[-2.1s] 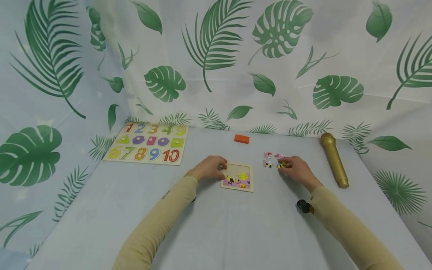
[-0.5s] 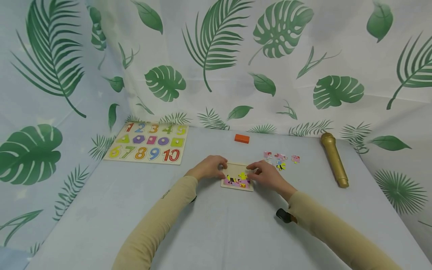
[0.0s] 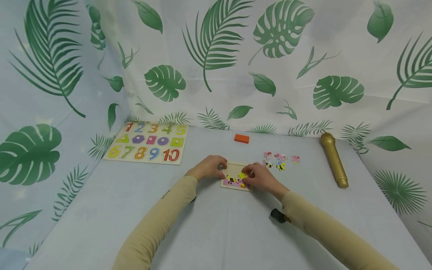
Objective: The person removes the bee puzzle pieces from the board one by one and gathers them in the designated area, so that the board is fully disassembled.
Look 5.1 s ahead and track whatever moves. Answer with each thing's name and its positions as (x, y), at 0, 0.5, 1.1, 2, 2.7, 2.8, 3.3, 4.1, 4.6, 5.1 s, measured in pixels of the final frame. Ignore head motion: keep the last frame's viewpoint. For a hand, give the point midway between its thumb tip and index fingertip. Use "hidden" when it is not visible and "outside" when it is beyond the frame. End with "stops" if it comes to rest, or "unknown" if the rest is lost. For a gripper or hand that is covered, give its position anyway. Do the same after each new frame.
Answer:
pink puzzle piece with yellow bee face: (244, 176) (244, 176) (243, 176) (243, 175) (258, 168) (268, 165) (296, 167) stops
right hand: (249, 176) (249, 176) (249, 176) (248, 176) (265, 168) (274, 165) (302, 167) (301, 170) (299, 167) (266, 171)

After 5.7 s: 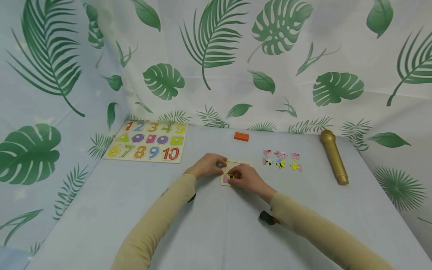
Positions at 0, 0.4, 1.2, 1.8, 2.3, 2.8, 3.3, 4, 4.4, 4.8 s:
pink corner puzzle piece with bee tail: (226, 178) (226, 178) (226, 178) (227, 178) (226, 178) (227, 178) (242, 173) (268, 172) stops
right hand: (236, 177) (233, 178) (233, 178) (232, 179) (233, 179) (233, 179) (248, 171) (273, 172) stops

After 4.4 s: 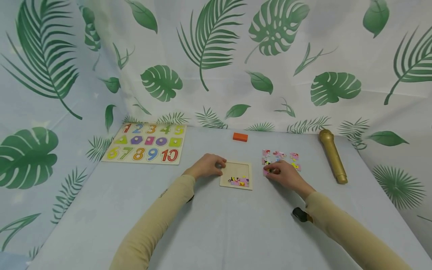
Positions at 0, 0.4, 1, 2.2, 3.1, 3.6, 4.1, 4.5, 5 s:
right hand: (272, 172) (271, 172) (266, 169) (241, 180) (240, 181) (239, 181) (239, 181) (239, 181) (241, 177)

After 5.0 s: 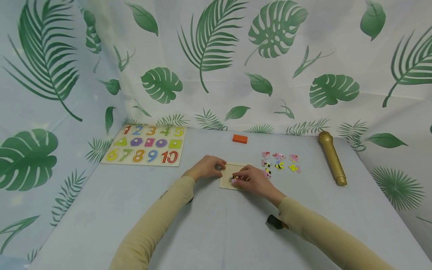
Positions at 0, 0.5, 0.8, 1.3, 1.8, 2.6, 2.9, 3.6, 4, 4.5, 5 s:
pink edge puzzle piece with bee belly: (235, 178) (263, 170) (277, 175) stops
right hand: (241, 179) (268, 171) (282, 175) (285, 176) (284, 176) (284, 176) (285, 176) (254, 180) (248, 183) stops

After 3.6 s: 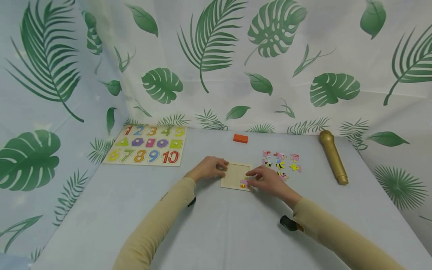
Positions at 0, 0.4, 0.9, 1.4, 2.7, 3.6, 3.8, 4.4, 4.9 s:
pink corner puzzle piece with orange honey pot: (245, 184) (245, 183) (244, 183) (245, 183) (243, 183) (258, 176) (274, 173) (295, 178) (295, 178)
right hand: (255, 179) (248, 182) (249, 183) (249, 183) (248, 183) (265, 176) (280, 173) (299, 178) (300, 178)

